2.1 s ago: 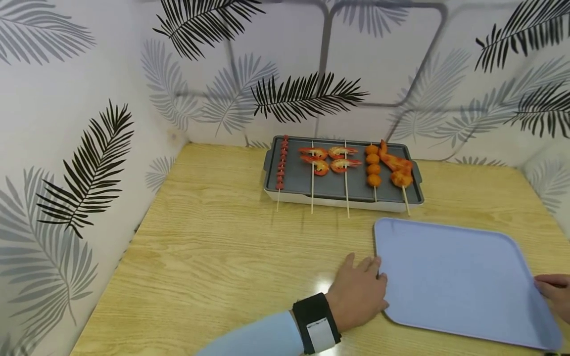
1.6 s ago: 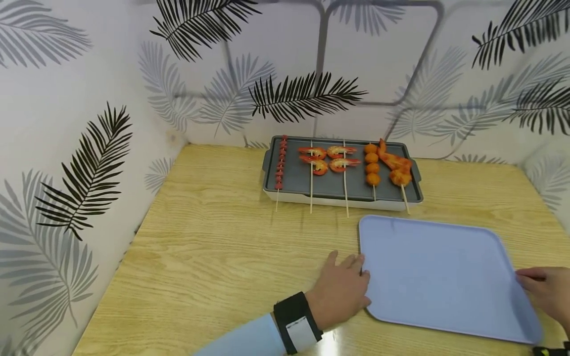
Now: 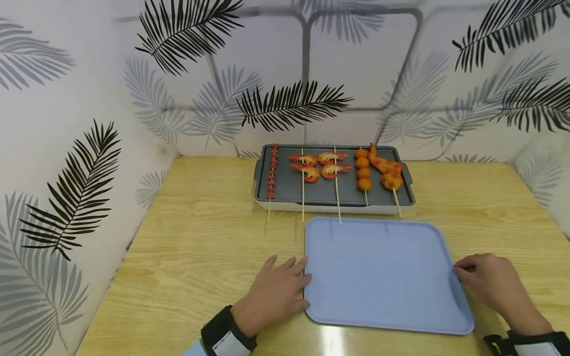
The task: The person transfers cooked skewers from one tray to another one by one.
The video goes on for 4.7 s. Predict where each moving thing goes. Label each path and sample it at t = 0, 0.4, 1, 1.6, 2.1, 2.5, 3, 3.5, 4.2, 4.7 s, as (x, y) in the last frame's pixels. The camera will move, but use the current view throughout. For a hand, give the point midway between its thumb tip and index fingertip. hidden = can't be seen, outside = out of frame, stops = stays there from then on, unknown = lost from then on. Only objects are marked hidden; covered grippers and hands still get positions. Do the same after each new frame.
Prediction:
light blue plastic tray: (383, 273) (368, 274) (356, 273) (345, 269) (337, 268) stops
left hand: (309, 281) (297, 283) (287, 282) (275, 280) (269, 279) stops
right hand: (443, 263) (431, 265) (419, 264) (406, 260) (399, 259) (399, 250) (403, 200) (390, 198) stops

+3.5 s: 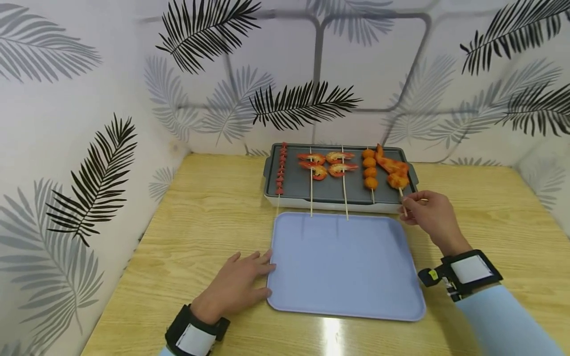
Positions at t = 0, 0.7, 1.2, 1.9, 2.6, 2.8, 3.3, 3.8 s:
chicken wing skewer: (396, 171) (396, 172) (397, 172) (405, 169) (416, 182) (421, 188) (429, 209) (415, 235)
right hand: (396, 197) (394, 198) (394, 199) (401, 199) (411, 215) (416, 223) (422, 247) (413, 275)

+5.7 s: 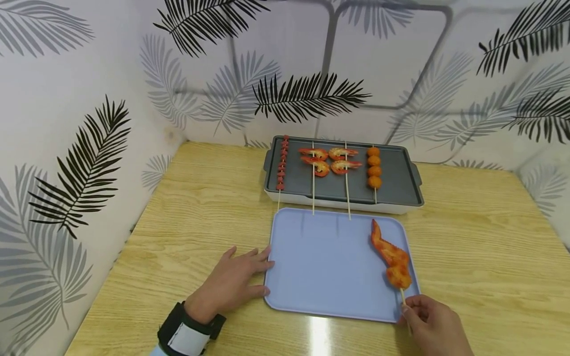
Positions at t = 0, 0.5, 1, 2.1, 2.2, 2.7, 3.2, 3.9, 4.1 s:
right hand: (396, 298) (395, 297) (392, 295) (396, 243) (390, 230) (376, 220) (368, 217) (378, 214) (383, 202)

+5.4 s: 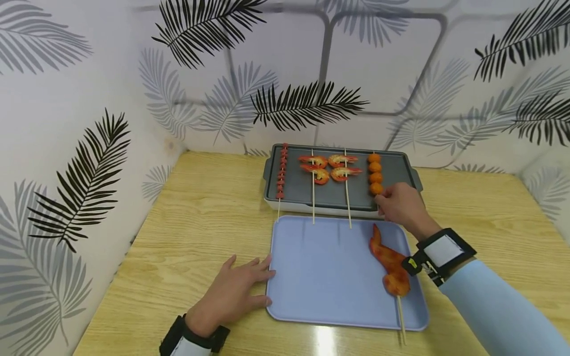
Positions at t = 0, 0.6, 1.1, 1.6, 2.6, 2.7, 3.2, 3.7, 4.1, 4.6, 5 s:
orange meatball skewer: (376, 174) (387, 180) (397, 194) (390, 217) (377, 256) (375, 257) (364, 261) stops
right hand: (373, 203) (385, 207) (395, 225) (385, 250) (376, 289) (373, 291) (364, 293) (363, 292) stops

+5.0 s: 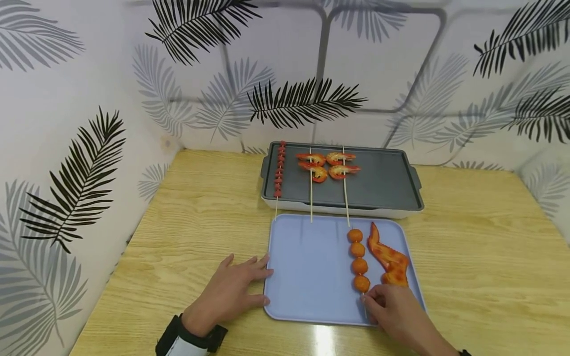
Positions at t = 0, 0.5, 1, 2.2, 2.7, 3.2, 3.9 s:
right hand: (358, 293) (360, 292) (370, 258) (343, 205) (342, 206) (344, 207) (347, 210)

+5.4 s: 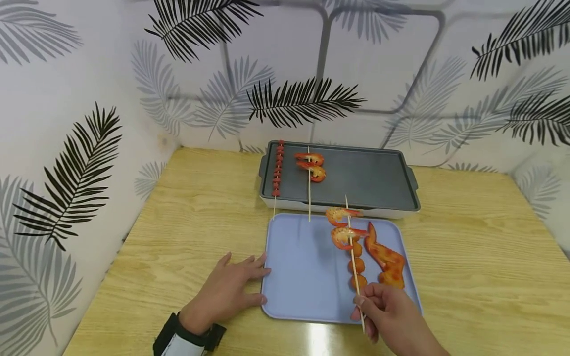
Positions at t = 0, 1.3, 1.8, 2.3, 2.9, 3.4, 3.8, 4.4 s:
shrimp skewer: (349, 227) (332, 249) stops
right hand: (350, 290) (332, 302) (337, 302) (337, 302) (387, 254) (399, 248) stops

